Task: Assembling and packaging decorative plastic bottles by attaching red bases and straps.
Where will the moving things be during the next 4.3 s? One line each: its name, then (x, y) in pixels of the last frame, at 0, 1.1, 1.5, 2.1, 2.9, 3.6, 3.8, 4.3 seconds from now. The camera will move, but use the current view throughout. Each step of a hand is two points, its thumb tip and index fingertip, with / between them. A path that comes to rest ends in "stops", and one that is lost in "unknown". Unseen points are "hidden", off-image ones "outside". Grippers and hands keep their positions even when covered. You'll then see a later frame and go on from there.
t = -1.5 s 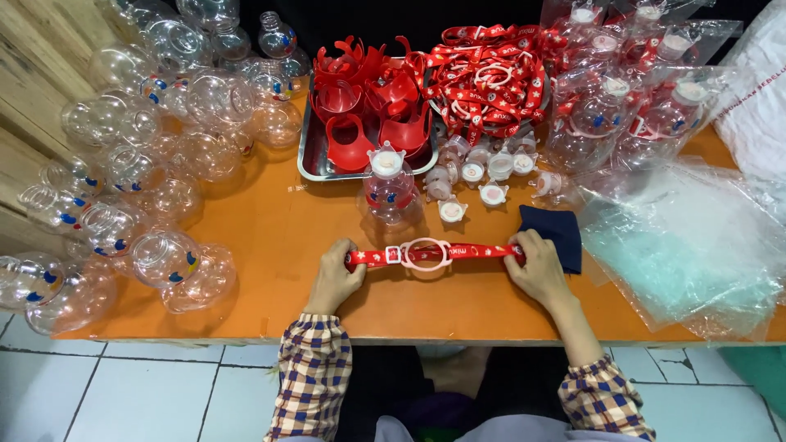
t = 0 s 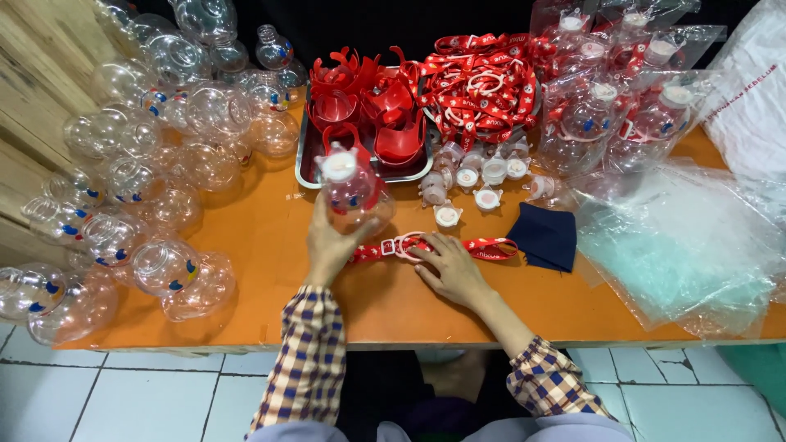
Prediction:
clear plastic bottle with white cap and red collar: (351, 190) (417, 252) (416, 261) stops
red patterned strap with pink ring: (420, 248) (413, 207) (409, 189) (410, 227) (413, 236) (416, 237) (414, 237) (418, 244)
left hand: (380, 227)/(331, 186) (435, 292)/(394, 235) (395, 268)/(360, 235) (398, 241)/(401, 216) (399, 237)/(397, 222) (412, 248)/(403, 236) (407, 247)/(401, 236) (422, 257)/(399, 245)
right hand: (417, 268)/(411, 251) (427, 213)/(421, 204) (428, 198)/(417, 184) (430, 240)/(411, 219) (428, 246)/(426, 231) (431, 246)/(430, 235) (431, 247)/(432, 236) (440, 245)/(436, 236)

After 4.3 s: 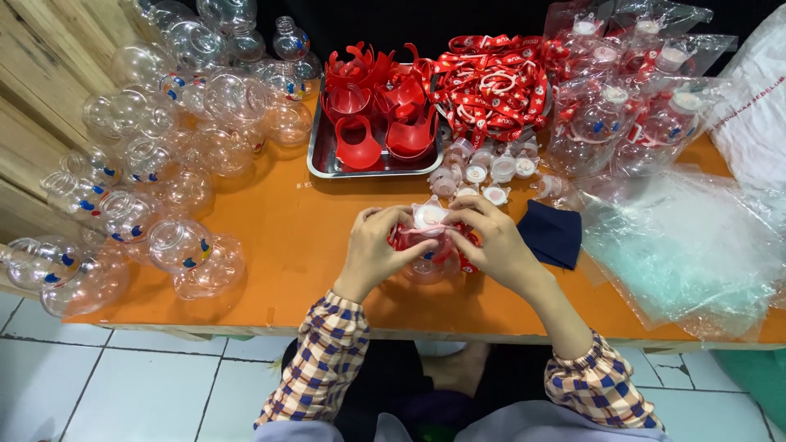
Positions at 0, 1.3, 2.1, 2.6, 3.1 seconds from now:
left hand: (430, 244)/(409, 230) (411, 223)/(403, 219) (407, 231)/(406, 235) (404, 233)/(409, 241) (400, 231)/(405, 242)
right hand: (449, 232)/(446, 223) (451, 222)/(449, 208) (440, 212)/(441, 223) (439, 209)/(441, 220) (448, 217)/(445, 219)

